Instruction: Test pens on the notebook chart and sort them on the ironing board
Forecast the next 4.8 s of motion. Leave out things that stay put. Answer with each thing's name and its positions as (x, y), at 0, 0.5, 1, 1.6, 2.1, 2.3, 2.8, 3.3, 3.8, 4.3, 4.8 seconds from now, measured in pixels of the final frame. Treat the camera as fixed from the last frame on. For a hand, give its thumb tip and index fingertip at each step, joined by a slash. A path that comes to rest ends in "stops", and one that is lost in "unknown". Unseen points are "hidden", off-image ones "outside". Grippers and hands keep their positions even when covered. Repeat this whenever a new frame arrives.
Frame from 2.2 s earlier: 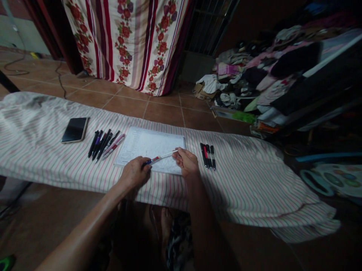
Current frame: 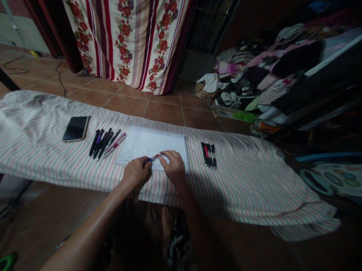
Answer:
blue pen with red grip: (152, 159) (155, 161) (157, 161) (158, 160) (151, 156) (150, 155) (151, 154) (156, 155) (159, 156) (160, 158) (162, 158)
thin white ink refill: (164, 157) hidden hidden hidden (165, 159) (167, 157) (174, 147) (181, 147) (182, 148) (179, 150) (174, 152)
left hand: (149, 163)/(150, 161) (152, 164)/(153, 160) (151, 164)/(151, 163) (153, 164)/(154, 163) (146, 160)/(148, 159) (145, 160)/(147, 159) (146, 159)/(149, 159) (150, 161)/(153, 161) (153, 161)/(156, 162) (154, 162)/(157, 163) (157, 163)/(160, 164)
right hand: (161, 157)/(160, 154) (163, 157)/(161, 155) (169, 153)/(169, 156) (171, 152)/(169, 153) (168, 160)/(167, 159) (170, 157)/(169, 158) (179, 147)/(174, 146) (193, 144)/(190, 143) (195, 144)/(191, 144) (191, 145)/(186, 145) (176, 149)/(172, 148)

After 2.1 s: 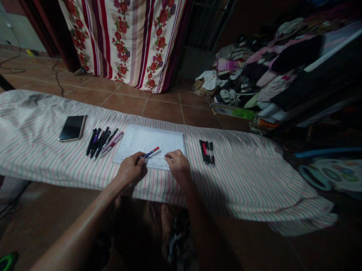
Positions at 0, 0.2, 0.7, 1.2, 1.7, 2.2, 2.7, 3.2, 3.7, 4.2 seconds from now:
blue pen with red grip: (149, 154) (148, 153) (149, 152) (153, 153) (156, 155) (158, 156) (159, 156) (158, 155) (158, 155) (155, 155)
thin white ink refill: (163, 157) (165, 155) (171, 145) (178, 145) (180, 146) (177, 148) (172, 150) (171, 147) (168, 146) (166, 146)
small pen tip cone: hidden hidden hidden hidden hidden hidden hidden hidden (175, 153) (179, 147)
left hand: (143, 159)/(146, 157) (142, 158)/(145, 157) (144, 158)/(146, 158) (148, 159)/(151, 159) (150, 160)/(154, 160) (151, 161)/(155, 161) (154, 161)/(158, 162) (154, 161)/(156, 162) (155, 162)/(155, 163) (152, 162)/(152, 163)
right hand: (166, 158)/(165, 158) (168, 156)/(167, 156) (176, 145)/(172, 144) (191, 142)/(187, 141) (193, 141)/(189, 142) (189, 143)/(184, 143) (174, 147)/(169, 146) (180, 145)/(174, 145) (174, 153)/(173, 151) (173, 147)/(173, 146)

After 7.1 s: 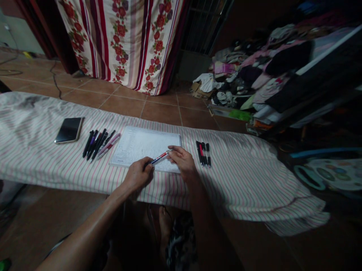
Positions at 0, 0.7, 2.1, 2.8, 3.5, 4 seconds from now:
right hand: (168, 152)/(168, 148) (168, 155)/(168, 151) (165, 160)/(164, 157) (163, 161)/(163, 159) (164, 159)/(164, 165) (174, 149)/(166, 153)

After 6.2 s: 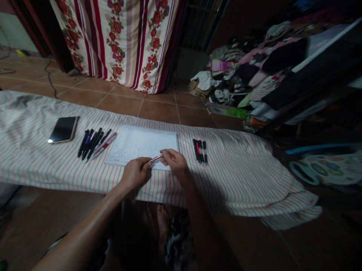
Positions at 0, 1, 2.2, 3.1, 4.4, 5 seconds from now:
right hand: (163, 152)/(161, 155) (162, 153)/(160, 152) (161, 150)/(160, 151) (158, 150)/(157, 150) (158, 149)/(156, 148) (166, 145)/(166, 145)

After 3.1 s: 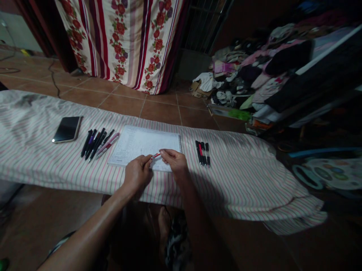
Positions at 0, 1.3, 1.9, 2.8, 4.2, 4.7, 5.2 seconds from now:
blue pen with red grip: (154, 157) (156, 157) (157, 160) (160, 158) hidden (182, 131) (180, 131)
left hand: (150, 161)/(153, 157) (156, 159)/(157, 165) (153, 160)/(157, 158) (163, 166)/(161, 163) (158, 169)/(164, 167) stops
right hand: (161, 151)/(160, 151) (161, 150)/(159, 149) (169, 147)/(169, 147) (166, 154)/(159, 146) unknown

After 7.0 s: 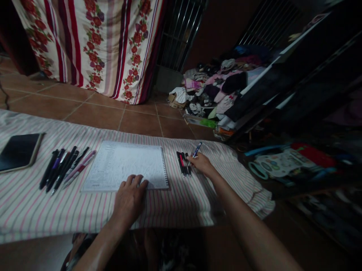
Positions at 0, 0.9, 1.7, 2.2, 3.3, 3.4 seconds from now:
blue pen with red grip: (196, 151) (193, 162) (188, 162) (186, 165) stops
pink pen: (80, 168) (80, 168) (80, 168) (80, 168) (83, 159) (93, 150)
left hand: (141, 191)/(148, 183) (140, 191)/(148, 183) (141, 191)/(145, 186) (118, 180)/(124, 177) (73, 166)/(74, 158) (83, 164)/(84, 156)
right hand: (188, 157)/(190, 159) (189, 169)/(192, 168) (189, 167)/(192, 166) (147, 171)/(147, 170) (138, 181)/(135, 181) (137, 180)/(135, 180)

